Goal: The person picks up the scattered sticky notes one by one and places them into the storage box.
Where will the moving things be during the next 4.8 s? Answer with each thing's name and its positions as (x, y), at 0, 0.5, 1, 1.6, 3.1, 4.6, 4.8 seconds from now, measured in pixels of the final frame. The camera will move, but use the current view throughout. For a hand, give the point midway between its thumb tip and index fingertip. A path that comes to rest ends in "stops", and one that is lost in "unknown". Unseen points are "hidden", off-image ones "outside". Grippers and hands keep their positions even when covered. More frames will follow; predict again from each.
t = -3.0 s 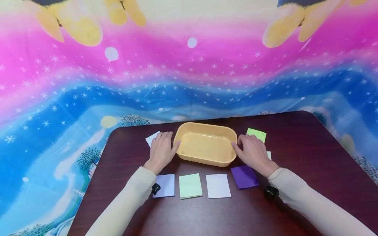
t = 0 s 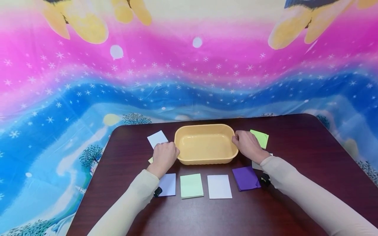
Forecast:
left hand: (174, 152) (174, 153) (174, 153) (175, 153) (183, 147) (209, 152) (212, 153)
right hand: (238, 140) (237, 139) (237, 139) (237, 139) (242, 137) (251, 134) (253, 134)

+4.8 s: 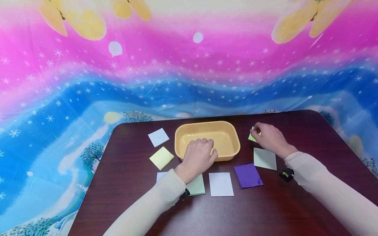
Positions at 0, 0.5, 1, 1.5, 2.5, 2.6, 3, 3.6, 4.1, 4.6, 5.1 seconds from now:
left hand: (214, 151) (221, 152) (226, 153) (231, 154) (236, 154) (236, 154) (236, 155) (238, 153) stops
right hand: (255, 131) (257, 131) (259, 132) (262, 132) (263, 135) (263, 135) (264, 131) (265, 128) (262, 127) stops

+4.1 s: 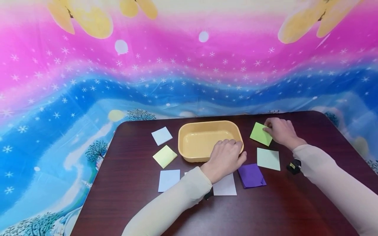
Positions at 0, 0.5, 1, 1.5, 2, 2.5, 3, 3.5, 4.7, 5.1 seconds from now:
lime green sticky note pad: (262, 134) (261, 132) (260, 131) (259, 130) (258, 129) (254, 129) (249, 131) (242, 134) (233, 137) (230, 138)
left hand: (243, 152) (243, 152) (242, 151) (240, 148) (240, 146) (238, 145) (234, 145) (230, 145) (221, 143) (219, 141)
right hand: (266, 127) (265, 127) (264, 126) (264, 125) (262, 124) (258, 124) (252, 126) (245, 130) (235, 133) (233, 133)

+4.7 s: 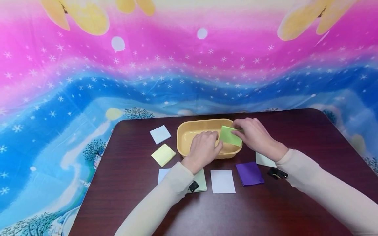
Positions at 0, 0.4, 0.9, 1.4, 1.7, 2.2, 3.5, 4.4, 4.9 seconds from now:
lime green sticky note pad: (232, 136) (229, 136) (228, 137) (224, 141) (222, 142) (220, 145) stops
left hand: (220, 142) (218, 140) (216, 139) (215, 140) (214, 140) (214, 141) (212, 140) (210, 143) (208, 143)
right hand: (234, 131) (232, 131) (230, 132) (226, 136) (224, 138) (222, 139) (221, 140) (218, 140) (215, 140)

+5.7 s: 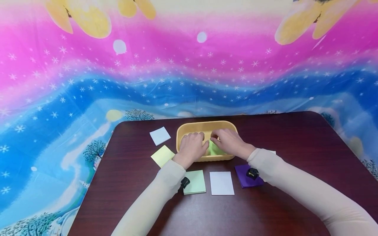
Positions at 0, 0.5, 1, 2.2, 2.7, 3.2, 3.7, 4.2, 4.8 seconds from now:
left hand: (206, 142) (207, 142) (206, 141) (197, 139) (194, 137) (189, 136) (184, 136) (179, 136) (175, 136)
right hand: (213, 140) (213, 140) (211, 141) (204, 144) (202, 146) (199, 146) (195, 147) (192, 146) (189, 147)

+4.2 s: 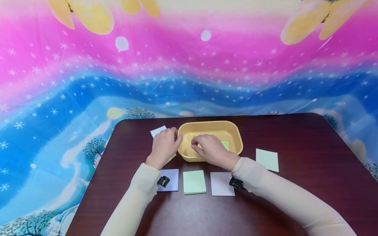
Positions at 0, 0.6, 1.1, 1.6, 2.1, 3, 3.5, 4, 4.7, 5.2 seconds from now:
left hand: (181, 136) (176, 136) (171, 136) (169, 136) (169, 136) (166, 137) (165, 138) (164, 138) (162, 137) (160, 133)
right hand: (193, 146) (191, 147) (188, 146) (185, 146) (183, 145) (178, 144) (176, 146) stops

